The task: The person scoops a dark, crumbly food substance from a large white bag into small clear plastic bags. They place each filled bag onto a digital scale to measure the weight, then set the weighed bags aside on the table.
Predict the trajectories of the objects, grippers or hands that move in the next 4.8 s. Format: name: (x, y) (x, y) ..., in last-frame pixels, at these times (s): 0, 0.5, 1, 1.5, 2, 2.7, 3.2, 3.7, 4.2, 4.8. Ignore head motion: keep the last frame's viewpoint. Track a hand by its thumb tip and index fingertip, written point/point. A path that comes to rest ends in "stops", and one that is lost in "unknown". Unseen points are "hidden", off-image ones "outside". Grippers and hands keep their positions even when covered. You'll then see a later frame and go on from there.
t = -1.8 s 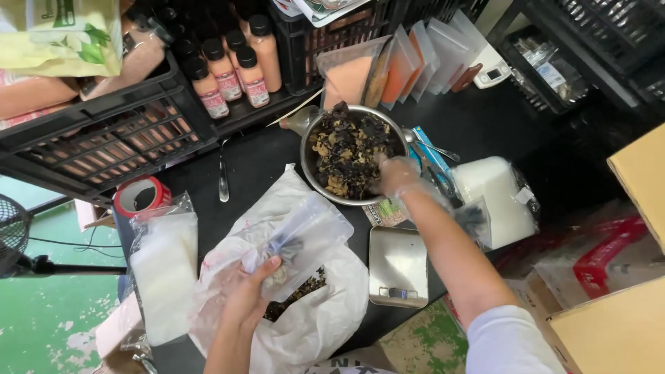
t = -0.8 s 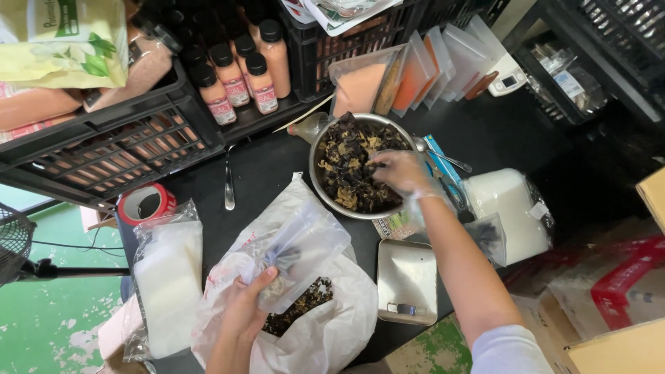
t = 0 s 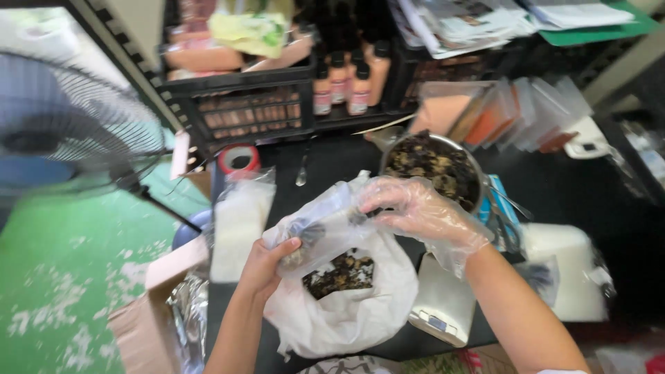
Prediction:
clear plastic pouch of dried mushrooms: (322, 231) (191, 317) outside (145, 324) (153, 326) (161, 339) (196, 311) (222, 265) (260, 233) (269, 263)
clump of dark dried mushroom: (363, 214) (221, 291) outside (171, 315) (170, 329) (170, 357) (201, 331) hidden hidden hidden
left hand: (304, 240)/(299, 235) (174, 336)/(167, 331) outside/(91, 369) (120, 347)/(118, 339) (132, 340)/(131, 329) (146, 344)/(143, 331) (179, 301)/(170, 272) (229, 258)/(232, 227) (303, 245)/(294, 233) (259, 247)/(260, 214)
right hand: (370, 219)/(359, 211) (242, 282)/(234, 279) outside (200, 308)/(202, 299) (173, 334)/(198, 310) (179, 346)/(174, 344) (206, 337)/(213, 334) (237, 312)/(231, 279) (290, 262)/(286, 263) (334, 261)/(307, 258)

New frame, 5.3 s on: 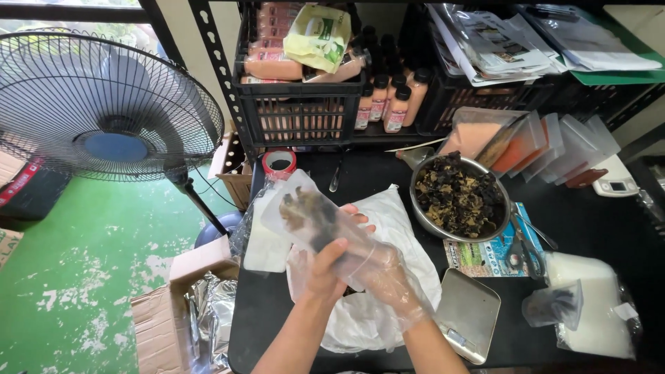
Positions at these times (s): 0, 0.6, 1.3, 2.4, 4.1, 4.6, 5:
clear plastic pouch of dried mushrooms: (323, 231) (355, 206) (354, 219) (371, 216) (406, 222) (394, 224) (401, 226)
left hand: (347, 239)/(355, 213) (377, 241)/(367, 210) (393, 250)/(401, 226) (397, 245)/(398, 218) (431, 233)/(402, 204) (428, 236)/(421, 209) (422, 234)/(417, 215)
right hand: (371, 251)/(357, 240) (419, 267)/(407, 249) (393, 257)/(391, 234) (399, 264)/(398, 257) (417, 270)/(417, 262) (427, 272)/(420, 257) (416, 269)/(425, 235)

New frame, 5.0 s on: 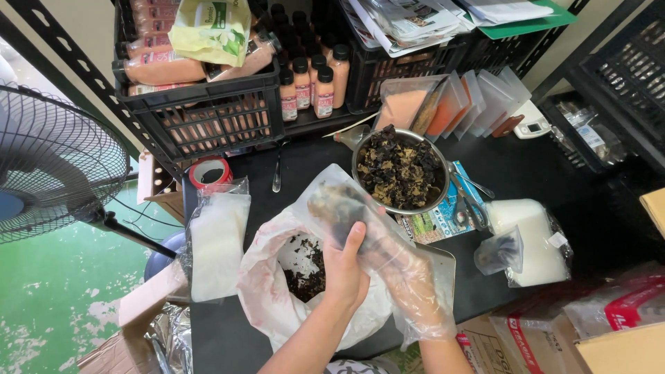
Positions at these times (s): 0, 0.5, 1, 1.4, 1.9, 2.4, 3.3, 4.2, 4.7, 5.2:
clear plastic pouch of dried mushrooms: (344, 215) (350, 211) (340, 206) (286, 187) (302, 183) (301, 185) (161, 278) (109, 337) (133, 320) (157, 304)
piece of dark dried mushroom: hidden hidden hidden hidden hidden (433, 172) (206, 272) (141, 320) (158, 297) hidden
left hand: (363, 224)/(356, 202) (380, 226)/(361, 204) (364, 218)/(354, 213) (314, 197)/(309, 194) (331, 186)/(317, 197) (320, 198)/(316, 201) (157, 274)/(153, 268) (96, 343)/(97, 328) (129, 331)/(132, 311) (150, 316)/(154, 293)
right hand: (369, 254)/(371, 217) (368, 253)/(370, 243) (339, 239)/(343, 232) (394, 208)/(395, 203) (420, 192)/(422, 193) (435, 183)/(431, 166) (217, 282)/(216, 259) (153, 333)/(155, 321) (174, 304)/(179, 281) (191, 307)/(186, 276)

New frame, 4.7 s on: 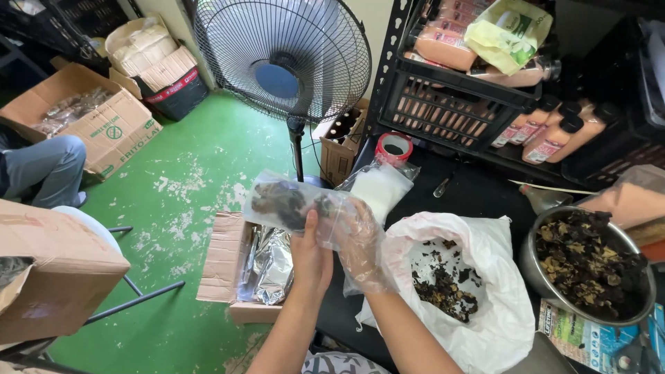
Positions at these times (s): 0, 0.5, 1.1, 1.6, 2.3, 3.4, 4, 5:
clear plastic pouch of dried mushrooms: (299, 209) (314, 210) (343, 202) (364, 204) (422, 232) outside outside (585, 370)
left hand: (317, 210)/(320, 201) (329, 212)/(334, 200) (342, 190)/(341, 173) (364, 190)/(376, 182) (460, 237)/(443, 227) (510, 324)/(503, 305) (422, 343)/(424, 310) (451, 343)/(449, 314)
right hand: (331, 217)/(344, 205) (335, 229)/(347, 206) (380, 205)/(370, 191) (383, 238)/(376, 227) (426, 272)/(445, 276) outside (452, 317)/(449, 312) (584, 367)/(599, 371)

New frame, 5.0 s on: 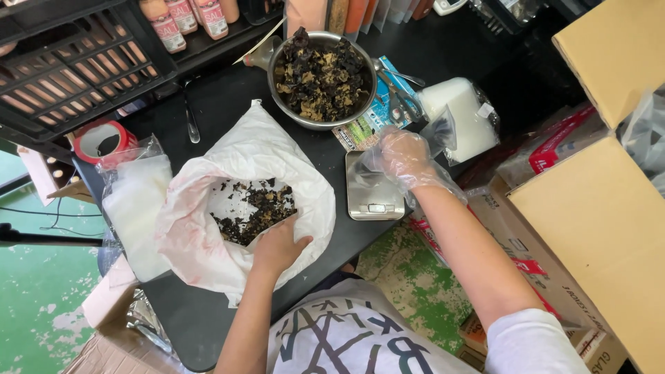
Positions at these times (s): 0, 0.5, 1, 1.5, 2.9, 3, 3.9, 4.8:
left hand: (310, 239)/(294, 218) (306, 237)/(297, 217) (309, 238)/(302, 218) (317, 266)/(302, 249) (314, 263)/(301, 230) (314, 263)/(302, 230) (308, 269)/(303, 230) (311, 267)/(303, 264)
right hand: (377, 157)/(386, 149) (382, 153)/(388, 146) (299, 195)/(298, 180) (270, 232)/(252, 215) (350, 175)/(340, 151) (384, 157)/(374, 140) (358, 178)/(342, 170) (272, 224)/(272, 227)

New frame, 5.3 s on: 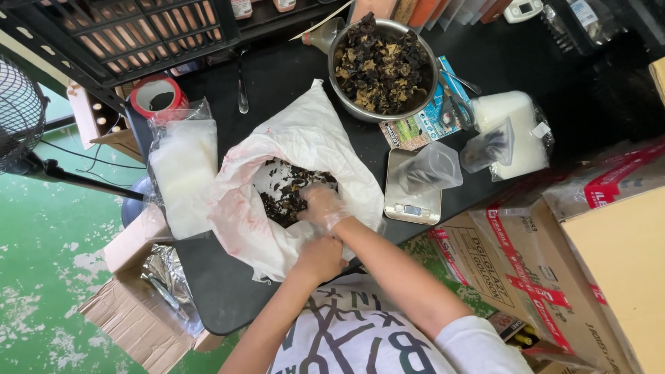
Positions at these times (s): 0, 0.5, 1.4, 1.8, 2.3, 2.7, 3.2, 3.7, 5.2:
left hand: (346, 259)/(337, 250) (345, 261)/(338, 234) (352, 257)/(342, 226) (352, 257)/(343, 225) (352, 258)/(343, 226) (352, 257)/(342, 225) (352, 257)/(343, 225) (351, 258)/(343, 226) (326, 266)/(318, 238)
right hand: (299, 215)/(299, 198) (300, 213)/(296, 209) (436, 159)/(439, 147) (455, 160)/(455, 147) (458, 157)/(459, 148) (457, 155)/(459, 145) (455, 165)/(458, 147) (441, 165)/(442, 157) (305, 207)/(303, 197)

